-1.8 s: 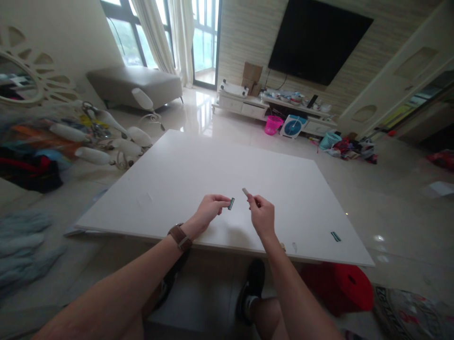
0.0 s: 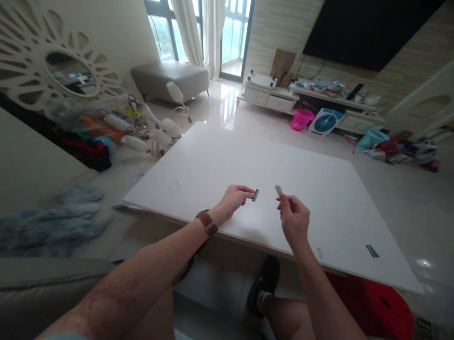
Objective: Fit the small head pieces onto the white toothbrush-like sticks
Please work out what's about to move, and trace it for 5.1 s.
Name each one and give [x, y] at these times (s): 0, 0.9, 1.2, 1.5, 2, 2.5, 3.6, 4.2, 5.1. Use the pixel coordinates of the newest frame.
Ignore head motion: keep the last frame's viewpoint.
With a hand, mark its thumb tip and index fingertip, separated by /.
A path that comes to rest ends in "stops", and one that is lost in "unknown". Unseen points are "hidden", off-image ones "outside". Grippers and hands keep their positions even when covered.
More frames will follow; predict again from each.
white toothbrush: [282, 196] [259, 212] [258, 213] [256, 215] [270, 201] [276, 197] [265, 201] [263, 202] [275, 198]
right hand: [284, 195]/[278, 201] [258, 209]/[261, 221] [258, 211]/[262, 222] [257, 212]/[261, 223] [270, 198]/[268, 209] [274, 195]/[272, 206] [269, 198]/[267, 208] [268, 199]/[266, 208] [274, 196]/[271, 204]

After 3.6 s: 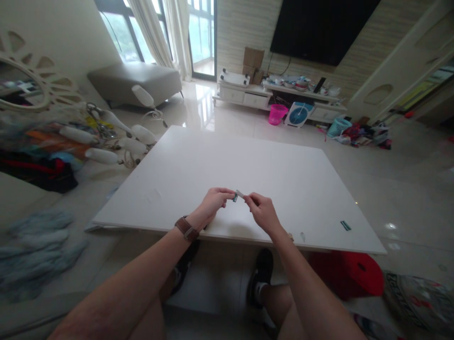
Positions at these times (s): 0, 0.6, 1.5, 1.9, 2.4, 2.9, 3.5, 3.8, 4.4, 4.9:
white toothbrush: [245, 197] [243, 199] [254, 193] [247, 196] [256, 191] [239, 204] [255, 193] [255, 204] [254, 194] [249, 195]
left hand: [237, 196]/[236, 195] [236, 197]/[236, 195] [236, 196]/[236, 195] [236, 196]/[236, 195] [236, 196]/[237, 195] [235, 193]/[235, 193] [237, 192]/[238, 192] [240, 198]/[246, 200] [242, 193]/[241, 195] [237, 194]/[238, 196]
right hand: [247, 194]/[248, 204] [246, 195]/[247, 204] [252, 191]/[251, 199] [250, 194]/[250, 203] [253, 191]/[253, 201] [239, 203]/[243, 214] [252, 189]/[247, 197] [244, 193]/[245, 197] [245, 193]/[245, 197] [247, 194]/[246, 201]

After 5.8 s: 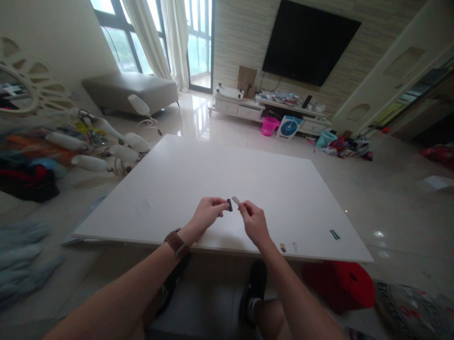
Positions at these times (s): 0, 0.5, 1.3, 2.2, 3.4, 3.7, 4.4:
white toothbrush: [240, 205] [247, 200] [236, 209] [243, 206] [244, 205] [236, 212] [234, 218]
left hand: [230, 205]/[232, 208] [231, 204]/[233, 208] [232, 208]/[234, 211] [232, 207]/[234, 209] [229, 203]/[230, 205] [227, 203]/[228, 206] [223, 199]/[224, 201]
right hand: [239, 203]/[237, 211] [245, 201]/[243, 209] [238, 206]/[238, 215] [241, 204]/[240, 212] [240, 205]/[240, 214] [235, 213]/[238, 222] [233, 218]/[235, 228]

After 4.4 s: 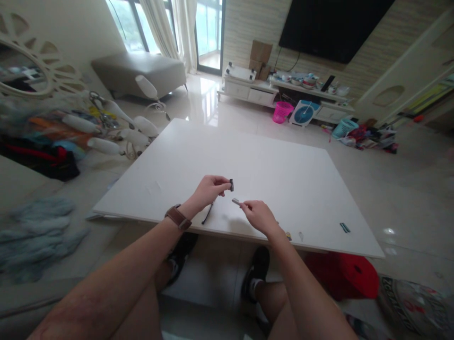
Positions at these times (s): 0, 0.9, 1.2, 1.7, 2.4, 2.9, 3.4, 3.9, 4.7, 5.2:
green and black razor cartridge: [231, 185] [228, 190] [230, 195] [234, 197] [278, 198] [313, 199] [343, 240] [337, 218] [339, 230] [339, 230]
left hand: [231, 185]/[232, 187] [230, 190]/[233, 189] [229, 195]/[235, 196] [235, 197]/[234, 201] [244, 206]/[245, 202] [243, 192]/[236, 206] [255, 235]/[253, 234] [199, 158]/[226, 151] [210, 178]/[233, 174] [212, 174]/[229, 165]
right hand: [240, 205]/[242, 215] [237, 204]/[234, 205] [235, 205]/[233, 206] [233, 196]/[233, 197] [244, 208]/[243, 206] [313, 200]/[312, 194] [344, 243]/[342, 242] [334, 217]/[334, 211] [194, 200]/[206, 176] [209, 184]/[214, 166]

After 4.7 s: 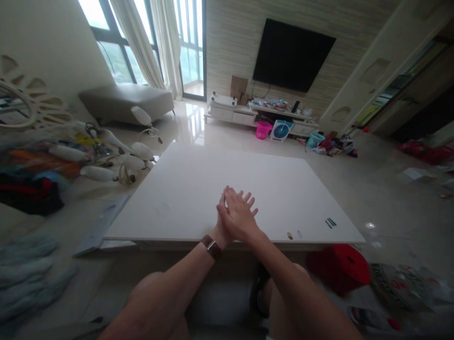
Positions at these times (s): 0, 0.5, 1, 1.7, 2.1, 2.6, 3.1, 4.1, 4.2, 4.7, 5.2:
left hand: [223, 191]/[239, 186] [226, 187]/[237, 179] [244, 185]/[252, 183] [262, 205]/[270, 191] [260, 208]/[271, 195] [255, 205]/[266, 192] [258, 204]/[268, 192] [259, 203]/[267, 196] [259, 203]/[267, 196] [257, 203]/[263, 194] [258, 202]/[262, 195]
right hand: [216, 209]/[220, 190] [226, 195]/[225, 181] [255, 184]/[235, 179] [264, 194]/[251, 181] [288, 193]/[258, 186] [282, 192]/[254, 186] [280, 192]/[256, 187] [278, 193]/[256, 195] [278, 193]/[254, 193] [273, 192]/[248, 187] [272, 193]/[247, 189]

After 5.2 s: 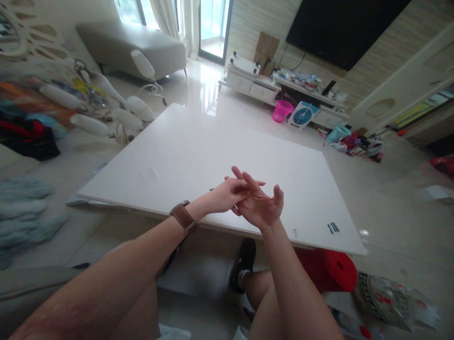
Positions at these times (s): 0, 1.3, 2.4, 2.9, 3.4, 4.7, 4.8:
small clear plastic case: [148, 176] [148, 176] [148, 176] [153, 174] [156, 173] [232, 153] [230, 153]
left hand: [256, 192]/[264, 183] [254, 191]/[262, 185] [252, 190]/[261, 184] [169, 168]/[170, 158] [160, 177]/[156, 165] [236, 161]/[225, 147] [233, 159]/[223, 146]
right hand: [278, 184]/[244, 173] [274, 184]/[238, 183] [267, 182]/[239, 187] [226, 191]/[222, 193] [217, 203]/[216, 205] [226, 195]/[224, 189] [218, 206]/[216, 201]

